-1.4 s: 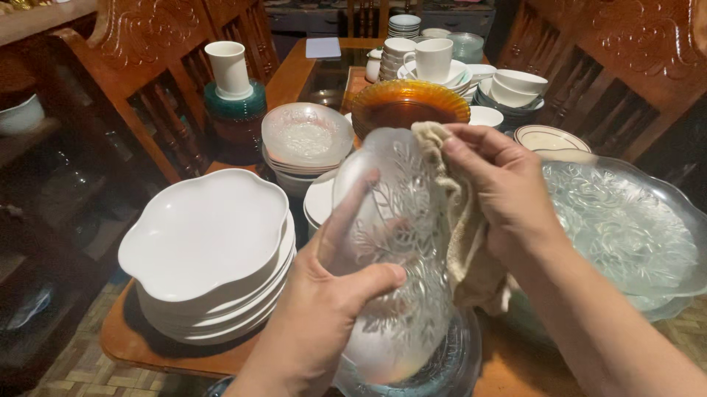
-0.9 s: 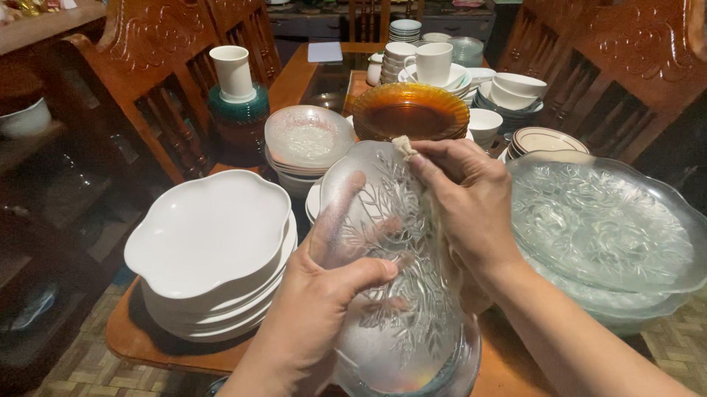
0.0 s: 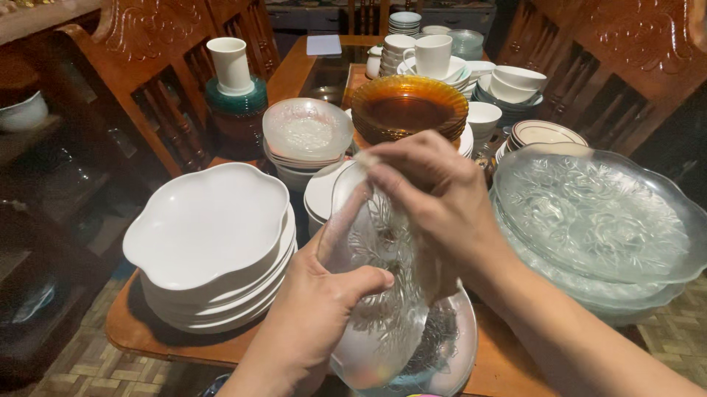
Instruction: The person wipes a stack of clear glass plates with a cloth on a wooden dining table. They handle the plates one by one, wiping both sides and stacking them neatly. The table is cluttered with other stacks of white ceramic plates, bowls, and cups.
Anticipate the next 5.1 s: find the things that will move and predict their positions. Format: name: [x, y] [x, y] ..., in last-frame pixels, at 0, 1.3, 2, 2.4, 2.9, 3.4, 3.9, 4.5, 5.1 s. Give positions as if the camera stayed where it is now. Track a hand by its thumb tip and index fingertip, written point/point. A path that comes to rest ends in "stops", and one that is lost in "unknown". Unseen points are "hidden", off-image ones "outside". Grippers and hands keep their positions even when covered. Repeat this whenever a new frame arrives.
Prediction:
scalloped clear glass plate: [381, 271] [386, 273] [359, 233] [347, 217] [377, 236] [357, 151] [591, 109] [590, 194] [596, 202]
beige wiping cloth: [433, 259] [443, 258] [384, 178] [438, 282] [478, 246] [470, 279] [610, 270] outside outside
left hand: [387, 279]/[374, 189] [384, 296]/[372, 202] [347, 244]/[317, 159] [339, 226]/[305, 155] [354, 238]/[333, 151] [377, 153]/[334, 99] [529, 213]/[638, 131] [592, 240]/[687, 228] [693, 287]/[704, 243]
right hand: [372, 176]/[366, 160] [376, 159]/[362, 147] [395, 197]/[391, 186] [405, 193]/[401, 185] [443, 155]/[441, 153] [467, 202]/[460, 194] [698, 147]/[654, 149] outside [698, 187]/[700, 179]

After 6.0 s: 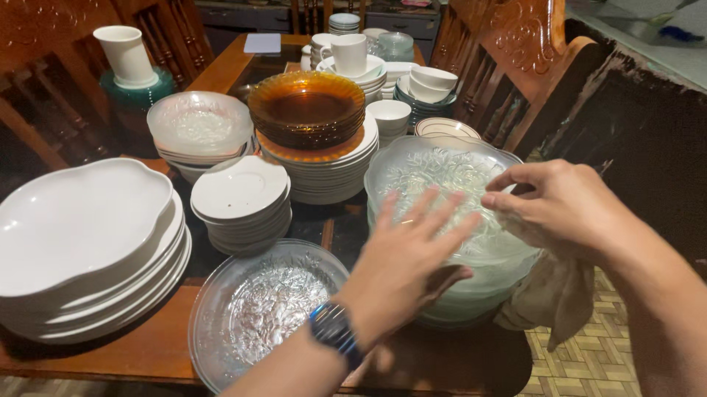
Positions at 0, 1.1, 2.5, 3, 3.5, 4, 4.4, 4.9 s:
beige wiping cloth: [552, 287] [287, 351] [213, 299] [183, 281] [227, 285] [198, 256] [166, 280] [162, 280]
round rose-patterned glass plate: [276, 314] [271, 320] [227, 314] [213, 311] [213, 304] [215, 298] [213, 302] [205, 299]
left hand: [468, 274]/[476, 218] [188, 302]/[188, 288] [142, 316]/[176, 240] [109, 313]/[162, 223] [111, 304]/[159, 229] [96, 320]/[153, 228] [84, 330]/[146, 242] [71, 340]/[148, 240]
right hand: [484, 200]/[496, 194] [234, 296]/[256, 286] [200, 238]/[209, 224] [173, 203]/[176, 185] [212, 199]/[224, 191] [145, 191]/[148, 182] [127, 202]/[127, 192] [157, 192]/[163, 184]

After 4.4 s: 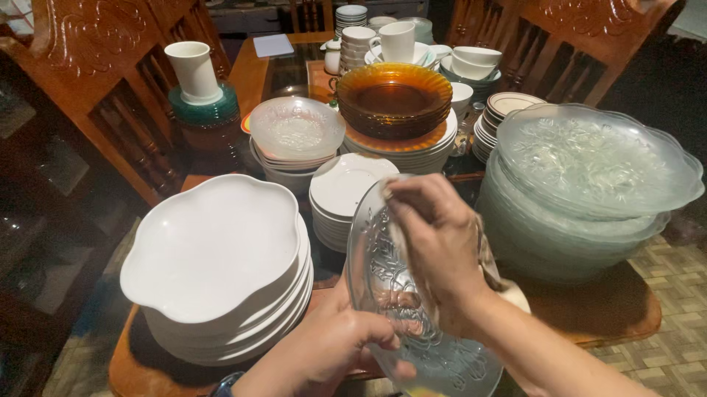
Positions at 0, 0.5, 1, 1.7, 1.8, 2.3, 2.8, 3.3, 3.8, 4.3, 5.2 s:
beige wiping cloth: [470, 270] [435, 274] [451, 299] [432, 283] [440, 277] [404, 249] [465, 250] [465, 236] [481, 262] [466, 269] [417, 255]
round rose-patterned glass plate: [420, 296] [416, 294] [413, 287] [418, 294] [418, 288] [400, 279] [360, 256] [357, 229] [384, 251] [391, 255] [403, 276]
left hand: [387, 333]/[362, 245] [386, 344]/[373, 242] [385, 346]/[377, 250] [380, 349]/[377, 250] [414, 336]/[392, 223] [369, 284]/[376, 201] [324, 305]/[300, 207] [332, 300]/[307, 192] [357, 321]/[350, 233] [356, 326]/[339, 207] [366, 332]/[374, 220]
right hand: [390, 203]/[386, 193] [405, 190]/[405, 182] [398, 210]/[397, 201] [397, 185]/[399, 172] [408, 164]/[408, 155] [373, 164]/[370, 144] [428, 202]/[427, 192] [368, 278]/[356, 258] [367, 282]/[358, 264] [412, 190]/[408, 180] [380, 166]/[366, 132]

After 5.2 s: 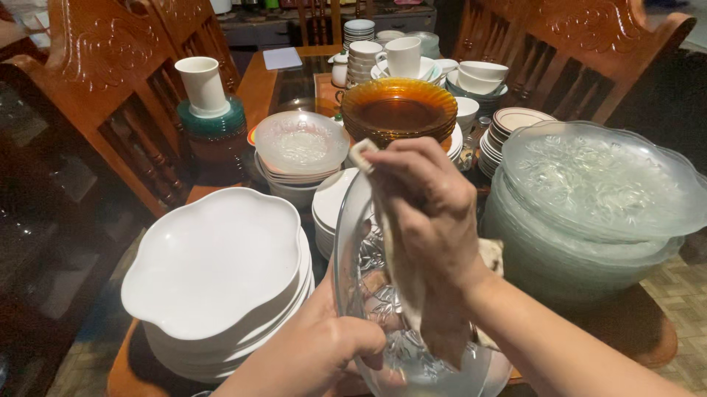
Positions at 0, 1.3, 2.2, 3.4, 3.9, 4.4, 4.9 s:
beige wiping cloth: [420, 276] [444, 292] [459, 316] [449, 249] [469, 281] [463, 275] [466, 252]
round rose-patterned glass plate: [407, 296] [389, 282] [382, 266] [375, 222] [407, 260] [426, 247] [406, 282]
left hand: [369, 354]/[377, 237] [362, 362]/[343, 238] [373, 330]/[340, 226] [368, 295]/[311, 200] [374, 340]/[372, 228] [423, 301]/[423, 270] [410, 232]/[411, 237]
right hand: [383, 185]/[369, 152] [416, 197]/[415, 178] [404, 209]/[400, 197] [473, 202]/[440, 203] [464, 231]/[444, 235] [489, 201]/[463, 202] [465, 194]/[455, 182]

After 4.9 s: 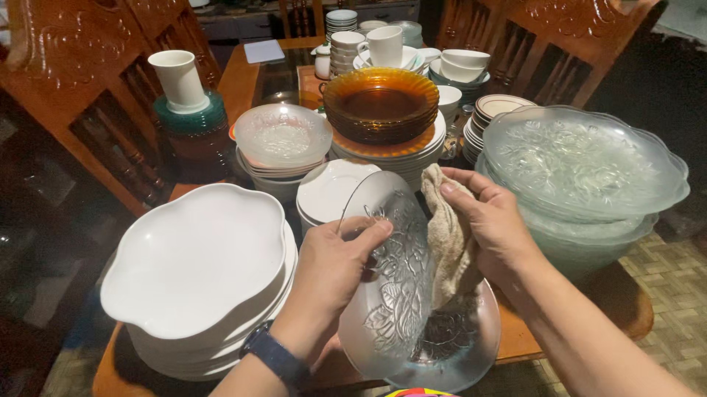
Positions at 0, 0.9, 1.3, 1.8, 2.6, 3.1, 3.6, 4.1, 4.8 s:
beige wiping cloth: [447, 243] [443, 247] [430, 252] [438, 250] [453, 227] [443, 246] [434, 251] [422, 261] [421, 286]
left hand: [389, 223]/[391, 229] [415, 237]/[406, 212] [411, 233]/[402, 210] [408, 239]/[401, 218] [401, 273]/[390, 240] [388, 181]/[398, 208] [387, 190]/[397, 220] [395, 202]/[388, 226] [377, 206]/[375, 216]
right hand: [446, 185]/[436, 173] [423, 178]/[420, 165] [414, 191]/[410, 177] [426, 187]/[420, 181] [429, 170]/[424, 157] [425, 179]/[422, 172] [420, 188]/[418, 172] [411, 199]/[407, 179] [414, 221]/[416, 214]

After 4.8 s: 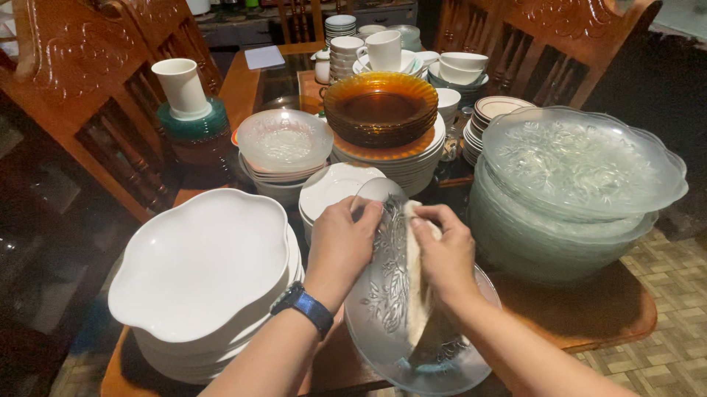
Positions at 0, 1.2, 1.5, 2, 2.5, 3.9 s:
beige wiping cloth: [422, 285] [447, 268] [451, 234] [444, 240] [431, 251] [430, 278]
round rose-patterned glass plate: [384, 276] [396, 279] [398, 267] [390, 269] [383, 275] [382, 277]
left hand: [376, 205]/[375, 215] [382, 231]/[382, 231] [379, 256]/[379, 251] [399, 203]/[390, 209] [385, 210]/[378, 217] [379, 211]/[371, 218]
right hand: [414, 220]/[416, 213] [435, 203]/[425, 202] [430, 173]/[423, 169] [424, 180]/[421, 173] [420, 190]/[416, 176] [423, 219]/[425, 209]

